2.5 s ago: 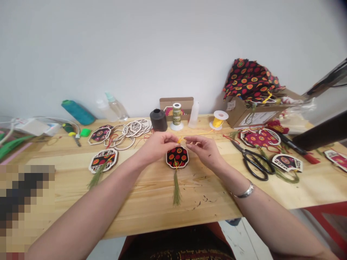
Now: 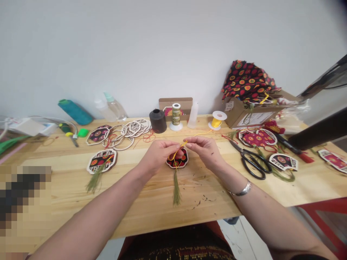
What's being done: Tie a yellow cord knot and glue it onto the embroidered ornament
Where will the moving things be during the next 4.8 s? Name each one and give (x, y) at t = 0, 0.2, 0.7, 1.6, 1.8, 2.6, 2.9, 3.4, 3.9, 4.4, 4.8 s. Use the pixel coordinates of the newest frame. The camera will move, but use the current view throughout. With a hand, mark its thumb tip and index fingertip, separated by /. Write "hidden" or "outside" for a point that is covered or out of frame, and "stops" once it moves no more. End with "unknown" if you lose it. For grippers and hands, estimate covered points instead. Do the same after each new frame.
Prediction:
short yellow cord: (182, 146) (181, 148) (180, 150) (180, 151) (179, 150) (177, 149) (177, 152) (178, 152) (183, 154) (183, 154) (179, 151)
left hand: (183, 145)/(184, 150) (183, 147)/(186, 150) (184, 145)/(187, 147) (184, 148)/(186, 148) (183, 145)/(184, 144) (180, 151)/(182, 155) (179, 152)/(178, 157) (180, 153)/(182, 156) (184, 158)/(186, 163) (184, 156)/(186, 159) (180, 153)/(182, 154)
right hand: (185, 145)/(185, 141) (184, 145)/(185, 145) (185, 145)/(186, 147) (184, 147)/(185, 146) (186, 144)/(186, 146) (185, 150)/(179, 152) (183, 156)/(175, 159) (182, 148)/(179, 154) (184, 151)/(185, 155) (183, 150)/(185, 154) (181, 150)/(183, 155)

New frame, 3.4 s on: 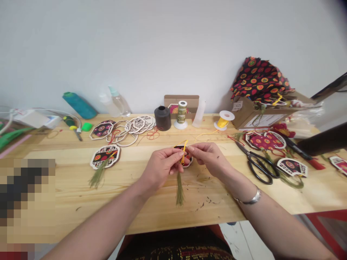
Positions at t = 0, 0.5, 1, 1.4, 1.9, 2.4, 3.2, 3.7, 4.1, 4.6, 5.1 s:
left hand: (185, 153)/(187, 156) (190, 158)/(192, 164) (189, 157)/(191, 159) (186, 153)/(188, 154) (185, 153)/(187, 153) (185, 154)/(185, 156) (186, 154)/(185, 156) (187, 154)/(186, 157) (186, 155)/(186, 160) (188, 162)/(188, 169) (187, 160)/(189, 166)
right hand: (188, 148)/(184, 154) (190, 151)/(191, 155) (189, 150)/(191, 155) (187, 150)/(188, 156) (186, 155)/(186, 158) (185, 156)/(186, 159) (187, 157)/(187, 160) (187, 157)/(186, 159) (189, 153)/(189, 157) (184, 158)/(182, 155) (185, 153)/(187, 156)

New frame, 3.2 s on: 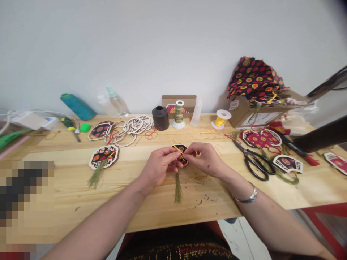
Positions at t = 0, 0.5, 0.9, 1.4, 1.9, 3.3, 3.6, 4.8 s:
left hand: (183, 153)/(183, 155) (184, 153)/(184, 156) (184, 154)/(184, 158) (186, 161)/(186, 167) (185, 158)/(187, 165) (185, 156)/(186, 162) (184, 156)/(185, 162) (182, 160)/(185, 160)

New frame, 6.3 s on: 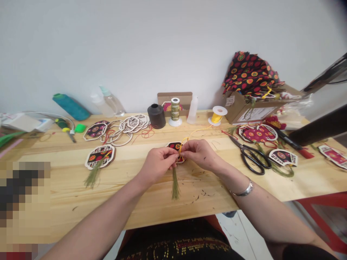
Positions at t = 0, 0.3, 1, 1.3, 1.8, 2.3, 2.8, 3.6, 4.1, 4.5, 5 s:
left hand: (179, 155)/(180, 156) (181, 156)/(181, 160) (181, 155)/(181, 159) (182, 157)/(181, 160) (184, 161)/(182, 164) (184, 161)/(183, 163) (177, 150)/(176, 153) (178, 149)/(177, 151) (177, 147)/(176, 150) (178, 149)/(178, 150) (181, 151)/(181, 153)
right hand: (182, 154)/(180, 155) (182, 155)/(180, 156) (180, 155)/(179, 154) (179, 157)/(180, 155) (181, 160)/(185, 156) (182, 161)/(186, 156) (181, 153)/(180, 156) (180, 157)/(181, 161) (178, 149)/(182, 145) (177, 155)/(178, 142) (176, 158)/(172, 145)

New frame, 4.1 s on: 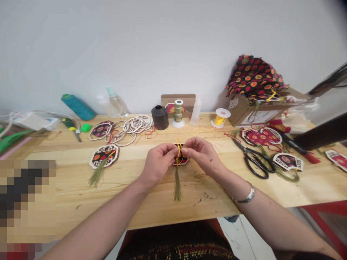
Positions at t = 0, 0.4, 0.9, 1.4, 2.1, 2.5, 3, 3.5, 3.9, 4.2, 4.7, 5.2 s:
short yellow cord: (178, 151) (181, 151) (183, 150) (184, 149) (185, 150) (186, 149) (186, 149) (186, 149) (185, 149) (184, 149) stops
left hand: (181, 149)/(179, 152) (181, 150)/(181, 152) (184, 152)/(185, 155) (184, 153)/(185, 155) (185, 154)/(185, 157) (185, 155)/(185, 157) (184, 155)/(183, 157) (183, 158)/(187, 157) (184, 159)/(186, 159) (184, 158)/(186, 158) (178, 150)/(179, 143) (183, 157)/(188, 153)
right hand: (182, 151)/(186, 147) (181, 156)/(182, 144) (180, 160)/(176, 146) (182, 156)/(177, 150) (182, 154)/(184, 154) (185, 151)/(188, 156) (187, 148)/(189, 154) (186, 149)/(188, 153) (185, 149)/(188, 152) (185, 149)/(187, 152) (186, 150)/(186, 153) (185, 153)/(183, 156)

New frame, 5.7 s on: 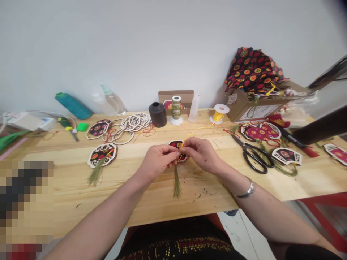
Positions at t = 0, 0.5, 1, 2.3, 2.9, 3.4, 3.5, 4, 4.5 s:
left hand: (181, 154)/(183, 153) (178, 146)/(178, 147) (179, 146)/(178, 147) (180, 148)/(180, 151) (183, 152)/(183, 157) stops
right hand: (182, 148)/(182, 153) (182, 149)/(181, 152) (181, 152)/(181, 156) (178, 152)/(179, 140) (179, 150)/(175, 149) (181, 150)/(177, 151) (181, 150)/(178, 151) (181, 147)/(183, 153) (180, 151)/(184, 153)

